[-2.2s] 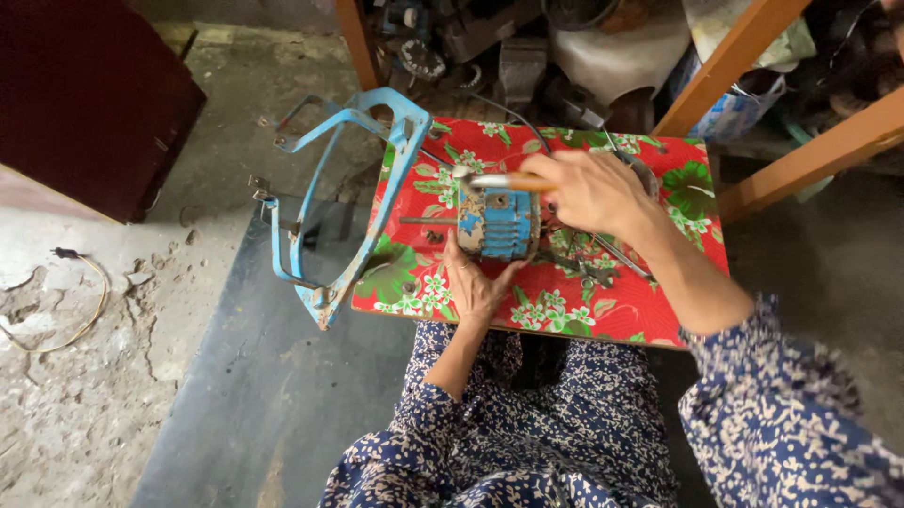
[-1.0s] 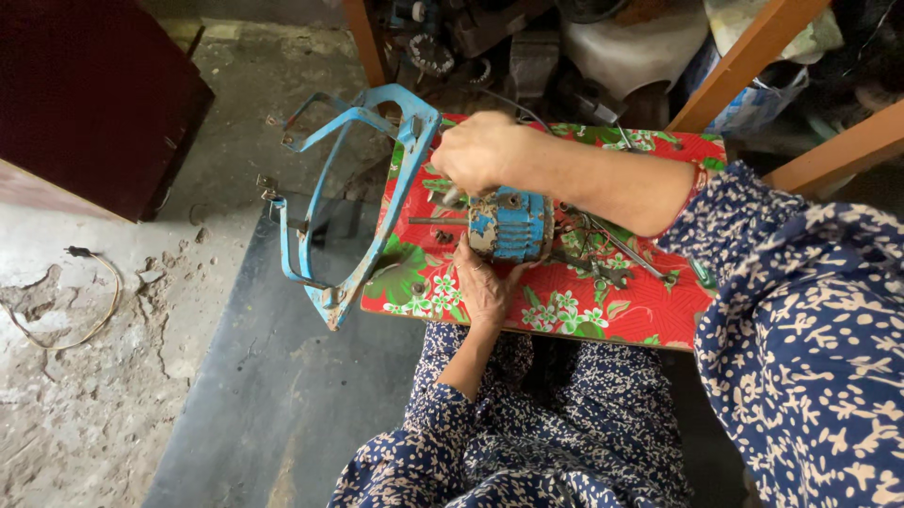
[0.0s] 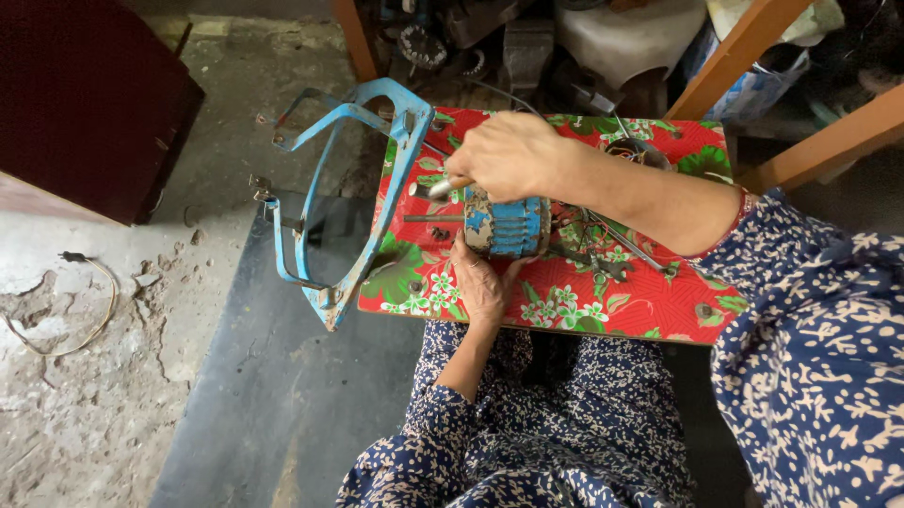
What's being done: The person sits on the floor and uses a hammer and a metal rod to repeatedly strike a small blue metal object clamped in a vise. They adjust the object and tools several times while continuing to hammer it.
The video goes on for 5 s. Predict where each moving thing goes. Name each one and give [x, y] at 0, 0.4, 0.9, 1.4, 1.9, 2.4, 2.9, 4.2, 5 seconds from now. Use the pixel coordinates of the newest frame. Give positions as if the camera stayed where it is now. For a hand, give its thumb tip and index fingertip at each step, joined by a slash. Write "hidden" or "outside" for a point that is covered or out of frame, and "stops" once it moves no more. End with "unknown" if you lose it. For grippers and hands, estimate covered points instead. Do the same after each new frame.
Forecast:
hammer with wooden handle: [455, 182] [447, 202] [521, 162] [622, 203] [580, 213] [580, 239] stops
left hand: [524, 261]/[459, 230] [523, 262]/[458, 232] [527, 260]/[455, 230] [520, 177]/[472, 176] [542, 186]/[475, 189] [530, 177]/[479, 188] [521, 173]/[480, 185] [513, 169]/[481, 181] [503, 164]/[472, 172]
right hand: [483, 187]/[481, 183] [454, 205]/[470, 193] [545, 177]/[533, 144] [628, 225]/[637, 209] [588, 229]/[593, 220] [658, 240]/[670, 237] [647, 240]/[650, 238] [556, 201]/[560, 203] [550, 204]/[555, 207]

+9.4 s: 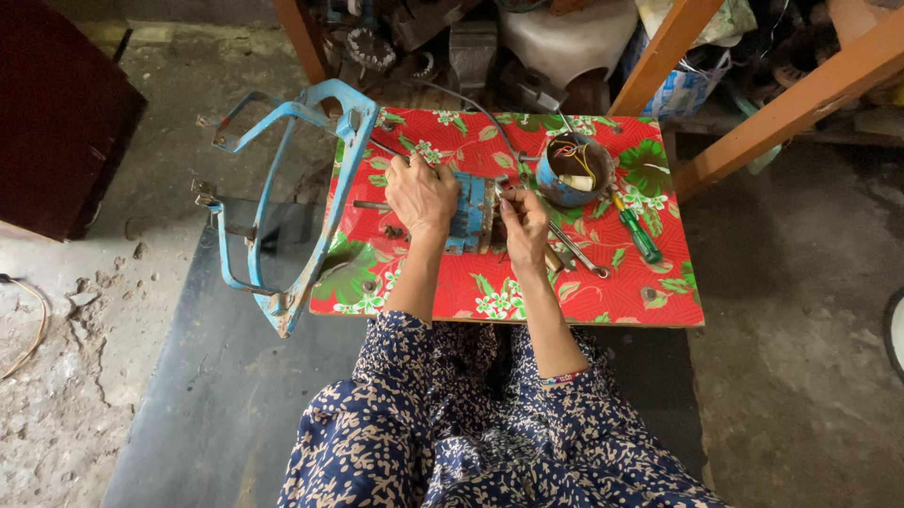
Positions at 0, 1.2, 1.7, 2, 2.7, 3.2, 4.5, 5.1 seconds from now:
left hand: [439, 165]/[421, 168] [438, 164]/[420, 168] [438, 164]/[419, 167] [438, 164]/[420, 168] [437, 165]/[418, 168] [436, 163]/[418, 166] [419, 165]/[398, 160] [409, 164]/[400, 163]
right hand: [502, 200]/[499, 198] [501, 185]/[496, 206] [500, 200]/[499, 197] [519, 189]/[507, 204] [509, 184]/[504, 202] [496, 182]/[498, 210] [496, 199]/[496, 195] [507, 166]/[492, 179]

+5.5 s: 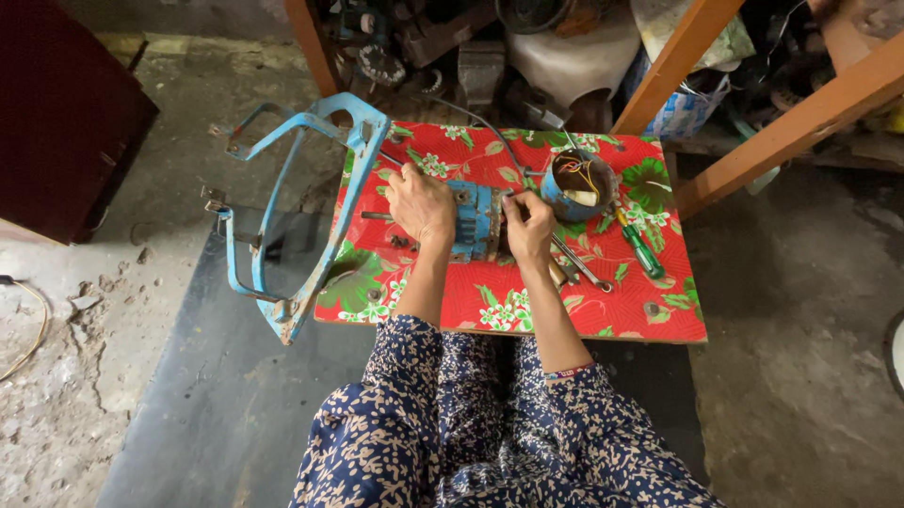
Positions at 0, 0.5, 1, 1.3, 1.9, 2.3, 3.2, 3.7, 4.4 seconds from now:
small metal wrench: hidden hidden hidden hidden hidden hidden hidden [536, 209] [570, 184]
right hand: [502, 192]/[509, 200] [517, 226]/[509, 198] [510, 208]/[505, 197] [505, 200]/[510, 201] [507, 195]/[508, 205] [510, 202]/[512, 207] [523, 199]/[517, 217] [531, 216]/[546, 211] [567, 204]/[573, 197]

